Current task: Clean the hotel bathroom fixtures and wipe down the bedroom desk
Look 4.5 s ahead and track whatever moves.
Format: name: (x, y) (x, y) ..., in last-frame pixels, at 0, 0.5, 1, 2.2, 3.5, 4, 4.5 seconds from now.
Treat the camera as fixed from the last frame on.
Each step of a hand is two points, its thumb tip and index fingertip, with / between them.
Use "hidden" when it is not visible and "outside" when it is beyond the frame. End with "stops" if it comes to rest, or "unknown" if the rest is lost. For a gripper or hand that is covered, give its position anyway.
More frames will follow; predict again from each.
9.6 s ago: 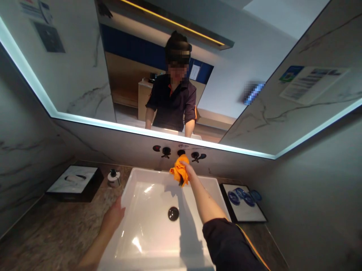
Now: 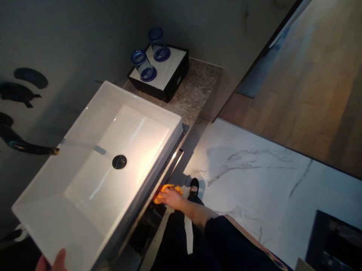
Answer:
orange cleaning cloth: (167, 193) (213, 130) (188, 109) (159, 57) (173, 91) (168, 96) (142, 89)
black box tray with white top carrying two blue glasses: (159, 69) (159, 69) (159, 69) (164, 80) (165, 74) stops
right hand: (165, 193)/(161, 195) (211, 118)/(211, 116) (178, 115)/(173, 109) (159, 62)/(155, 65) (169, 94)/(163, 99) (158, 75)/(154, 89) (175, 94)/(165, 90)

